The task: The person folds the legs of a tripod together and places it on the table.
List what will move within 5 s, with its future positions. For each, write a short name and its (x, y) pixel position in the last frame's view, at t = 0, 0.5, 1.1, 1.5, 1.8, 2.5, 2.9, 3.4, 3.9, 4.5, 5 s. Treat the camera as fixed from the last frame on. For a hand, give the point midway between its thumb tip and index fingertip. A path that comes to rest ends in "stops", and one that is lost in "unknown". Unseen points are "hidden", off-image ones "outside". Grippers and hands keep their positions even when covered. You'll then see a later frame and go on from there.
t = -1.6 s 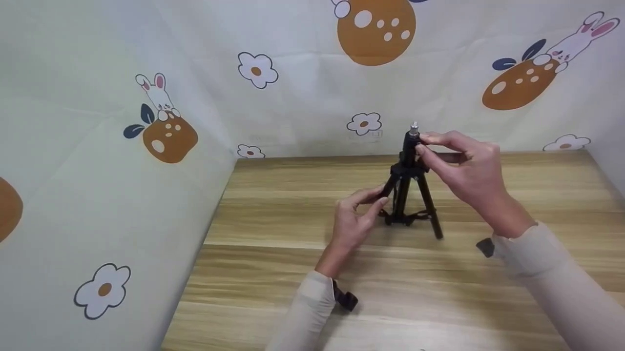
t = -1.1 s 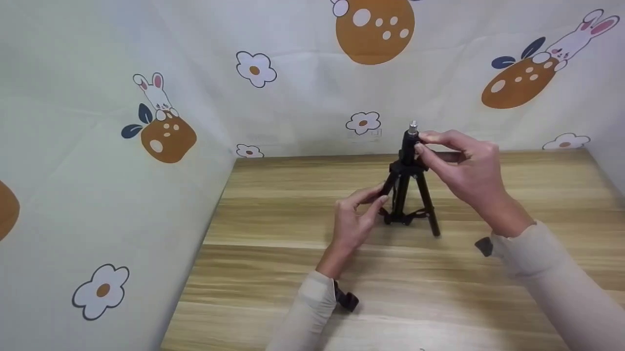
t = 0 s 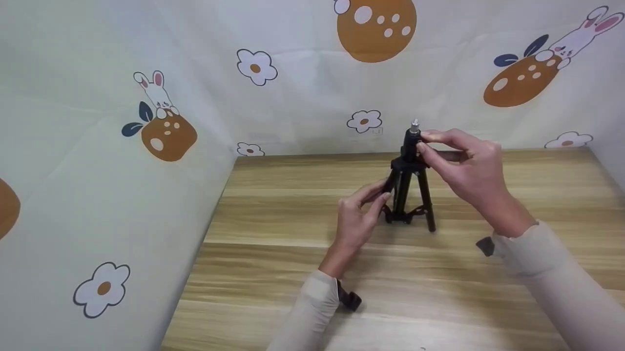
right hand: (417, 147) (417, 147) (417, 147) (417, 147) (417, 146) (418, 147) (418, 148) (419, 148) (420, 148) (419, 151) (418, 183)

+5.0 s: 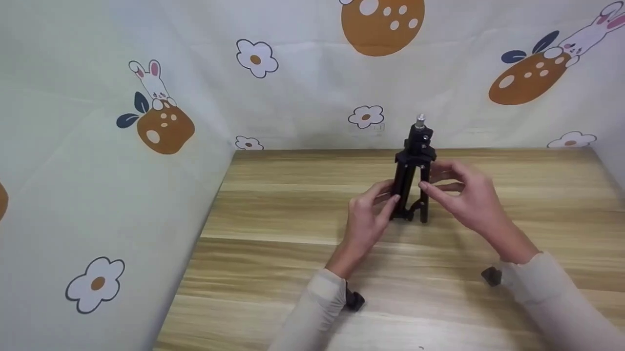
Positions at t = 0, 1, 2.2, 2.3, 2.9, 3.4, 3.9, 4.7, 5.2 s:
left hand: (395, 192) (395, 193) (394, 191) (394, 192) (391, 189) (394, 197) (405, 203) (400, 203) (396, 201)
right hand: (420, 181) (419, 193) (415, 192) (415, 192) (415, 197) (413, 200) (413, 203) (418, 180) (415, 181)

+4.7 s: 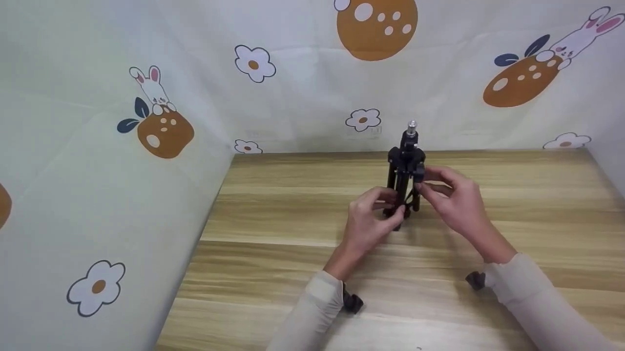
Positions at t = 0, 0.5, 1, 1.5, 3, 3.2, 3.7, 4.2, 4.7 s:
left hand: (397, 205) (393, 203) (394, 203) (394, 203) (394, 203) (395, 203) (396, 192) (395, 158) (407, 142)
right hand: (415, 182) (412, 183) (412, 184) (411, 184) (408, 191) (407, 200) (404, 208) (401, 214) (398, 215)

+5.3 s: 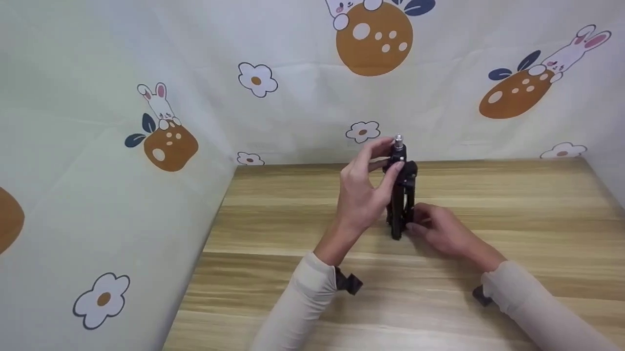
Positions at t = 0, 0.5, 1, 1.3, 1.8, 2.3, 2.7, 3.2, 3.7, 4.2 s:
black folding tripod: (399, 190) (393, 188) (386, 191) (388, 193) (390, 198) (389, 203) (388, 210) (388, 212) stops
left hand: (394, 154) (356, 157) (333, 169) (330, 179) (332, 192) (331, 205) (330, 214) (331, 215) stops
right hand: (401, 224) (419, 218) (428, 212) (433, 209) (437, 205) (436, 203) (433, 207) (431, 210) stops

